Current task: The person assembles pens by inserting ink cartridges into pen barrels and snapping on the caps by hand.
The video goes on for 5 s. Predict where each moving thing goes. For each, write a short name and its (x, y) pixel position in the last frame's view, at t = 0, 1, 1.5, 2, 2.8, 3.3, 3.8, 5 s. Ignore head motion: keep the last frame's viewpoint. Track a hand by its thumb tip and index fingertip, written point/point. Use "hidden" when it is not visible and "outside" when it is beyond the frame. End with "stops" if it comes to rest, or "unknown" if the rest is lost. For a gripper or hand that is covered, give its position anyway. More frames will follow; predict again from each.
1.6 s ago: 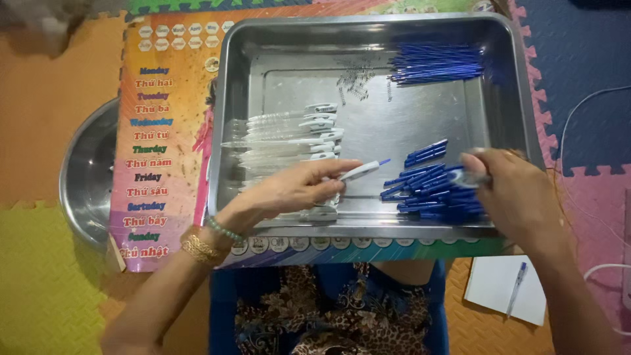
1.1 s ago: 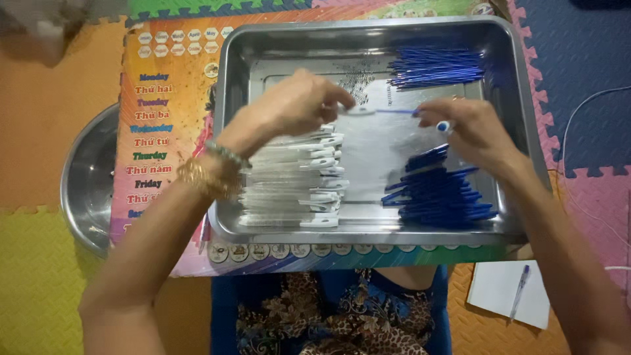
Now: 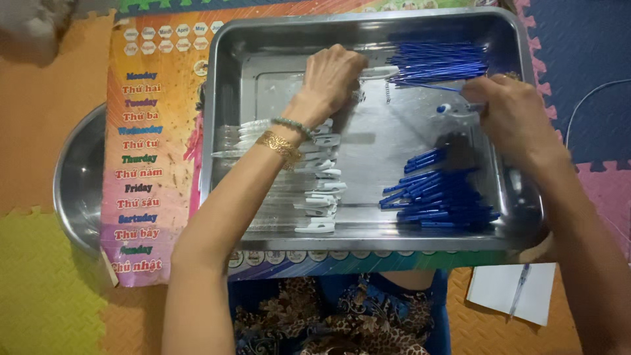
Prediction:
blue and white retractable pen: (458, 109) (433, 108) (337, 98) (322, 94) (341, 133) (377, 159) (485, 182) (429, 220)
clear pen barrel with white clip: (360, 75) (281, 108) stops
clear pen barrel with white clip: hidden hidden (199, 209) (199, 209) (199, 209) (196, 209) (150, 199) (328, 215)
blue pen plunger: hidden hidden hidden hidden hidden hidden (132, 151) (353, 157)
left hand: (343, 72)/(345, 78) (267, 89)/(265, 64) (207, 161)/(196, 139) (202, 131)/(201, 125) (215, 157)/(211, 144) (204, 201)/(198, 186) (160, 182)/(163, 151) (335, 194)/(351, 182)
right hand: (488, 107)/(466, 92) (457, 104)/(432, 81) (359, 113)/(343, 102) (343, 99)/(326, 79) (362, 134)/(336, 113) (375, 148)/(357, 135) (429, 156)/(411, 175) (357, 200)/(363, 195)

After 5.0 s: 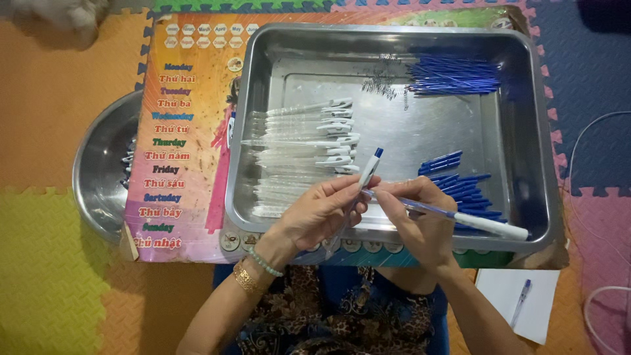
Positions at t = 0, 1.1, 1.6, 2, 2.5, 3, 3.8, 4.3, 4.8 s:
blue and white retractable pen: (449, 214) (448, 179) (543, 140) (472, 157) (445, 129) (488, 103) (500, 81) (487, 82) (433, 96)
clear pen barrel with white clip: (353, 204) (362, 208) (363, 219) (369, 196) (334, 144) (306, 102) (348, 46) (311, 104) (310, 110)
blue pen plunger: (377, 155) (396, 166) (480, 150) hidden hidden hidden hidden hidden hidden
thin blue ink refill: hidden hidden hidden hidden hidden (429, 112) (452, 90) (446, 93) hidden
left hand: (358, 187)/(373, 178) (375, 187)/(393, 175) (383, 200)/(403, 179) (392, 188)/(400, 178) (397, 154)/(391, 158) (329, 106)/(336, 99) (368, 61)/(354, 75) (325, 103)/(328, 101) (320, 110)/(327, 108)
right hand: (381, 192)/(387, 189) (404, 158)/(392, 153) (503, 124)/(488, 153) (471, 172)/(472, 183) (417, 151)/(408, 158) (464, 119)/(454, 128) (480, 93)/(475, 103) (479, 96)/(473, 110) (452, 108)/(444, 104)

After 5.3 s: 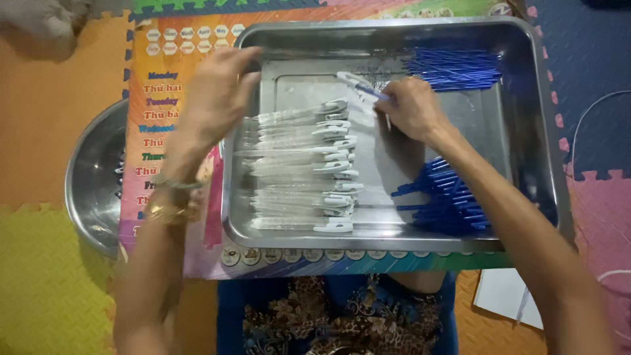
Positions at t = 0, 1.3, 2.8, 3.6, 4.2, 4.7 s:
blue and white retractable pen: (373, 94) (439, 81) (449, 185) (443, 205) (492, 164) (553, 117)
clear pen barrel with white clip: hidden (196, 139) (348, 184) (358, 179) (367, 186) (365, 203)
blue pen plunger: hidden hidden (373, 135) (375, 135) (396, 152) (462, 148)
left hand: (257, 74)/(261, 51) (202, 132)/(210, 118) (348, 165)/(363, 173) (358, 172)/(370, 160) (366, 181)/(386, 179) (374, 197)/(396, 186)
right hand: (378, 106)/(384, 97) (426, 92)/(409, 117) (376, 180)/(380, 170) (366, 181)/(377, 176) (431, 152)/(419, 155) (495, 119)/(481, 141)

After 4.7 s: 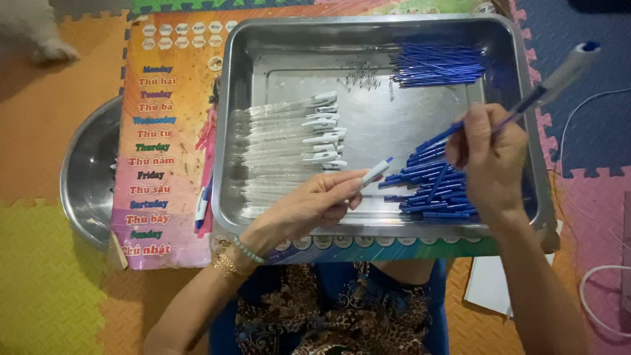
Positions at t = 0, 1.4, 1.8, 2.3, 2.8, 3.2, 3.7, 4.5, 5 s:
blue and white retractable pen: (527, 104) (508, 109) (478, 61) (450, 71) (382, 130) (384, 87) (389, 54) (461, 71) (401, 126)
clear pen barrel with white clip: (350, 189) (326, 151) (347, 143) (346, 93) (280, 98) (289, 104) stops
thin blue ink refill: (385, 163) hidden (435, 77) hidden hidden hidden hidden hidden hidden
clear pen barrel with white clip: (205, 194) (205, 194) (205, 194) (205, 194) (205, 194) (205, 194) (205, 194) (185, 159) (309, 197)
left hand: (358, 183)/(382, 174) (343, 157)/(348, 142) (362, 144)/(349, 146) (374, 120)/(358, 135) (295, 105)/(306, 95) (306, 118)/(315, 101) (199, 150)/(192, 126) (186, 134)/(183, 121) (336, 176)/(350, 155)
right hand: (474, 106)/(462, 129) (474, 133)/(466, 145) (464, 85)/(464, 86) (442, 86)/(453, 103) (387, 148)/(389, 135) (383, 104)/(390, 102) (383, 74)/(384, 79) (440, 77)/(420, 97) (362, 150)/(348, 141)

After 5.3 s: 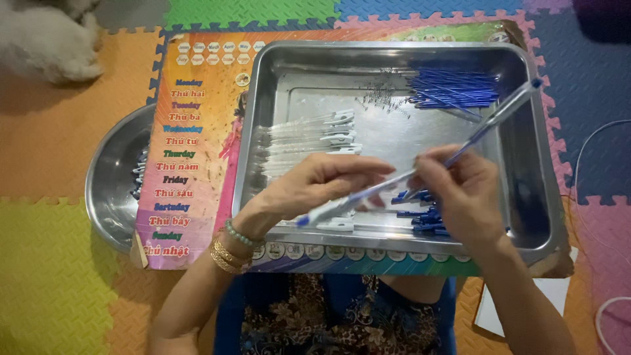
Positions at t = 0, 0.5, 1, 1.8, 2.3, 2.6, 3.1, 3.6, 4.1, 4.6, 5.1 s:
blue and white retractable pen: (478, 133) (497, 149) (503, 168) (482, 181) (469, 232) (460, 240) (486, 220) (494, 198) (486, 201) (481, 209) (454, 240)
clear pen barrel with white clip: (357, 196) (372, 152) (385, 178) (382, 187) (383, 194) (383, 195) (388, 197) (384, 196) (384, 194) (382, 199) (377, 196)
blue pen plunger: (305, 221) (339, 91) (389, 120) (393, 132) (398, 137) (406, 139) (405, 141) (407, 141) (397, 141) (393, 144) (391, 142)
left hand: (363, 181)/(390, 170) (374, 144)/(382, 123) (392, 180)/(400, 151) (390, 192)/(398, 167) (392, 195)/(395, 175) (396, 191)/(403, 170) (397, 198)/(401, 177) (393, 196)/(406, 180) (393, 202)/(402, 174) (392, 202)/(395, 178) (388, 196)/(393, 174)
right hand: (419, 163)/(412, 160) (483, 151)/(448, 156) (451, 158)/(446, 161) (413, 172)/(419, 166) (403, 191)/(406, 192) (402, 200)/(397, 201) (408, 189)/(417, 190) (415, 182)/(428, 181) (409, 183)/(418, 180) (395, 180)/(407, 185) (391, 197)/(392, 207)

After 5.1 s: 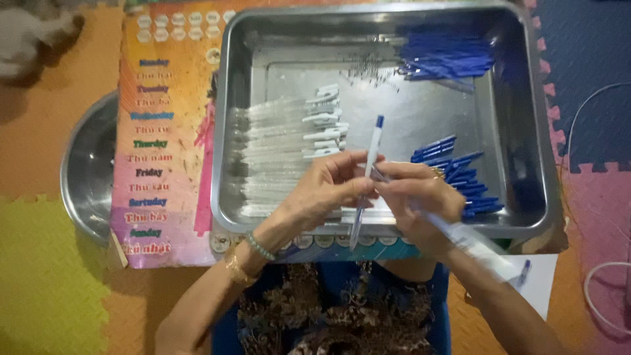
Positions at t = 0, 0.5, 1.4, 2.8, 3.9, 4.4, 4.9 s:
blue and white retractable pen: (449, 229) (456, 123) (463, 141) (441, 76) (456, 67) (447, 67) (446, 71)
clear pen barrel with white clip: (366, 183) (368, 187) (371, 170) (364, 87) (292, 86) (289, 92) (289, 92)
blue pen plunger: (380, 122) (415, 155) hidden hidden hidden hidden hidden
thin blue ink refill: hidden hidden hidden (401, 98) (433, 96) stops
left hand: (377, 183)/(383, 157) (378, 193)/(393, 172) (374, 178)/(385, 163) (369, 99)/(379, 90) (310, 86)/(313, 79) (198, 53)/(194, 30) (236, 142)/(241, 118)
right hand: (380, 185)/(382, 195) (420, 132)/(417, 160) (441, 158)/(417, 159) (420, 99)/(417, 108) (455, 82)/(463, 80) (448, 83)/(458, 86) (448, 85)/(454, 84)

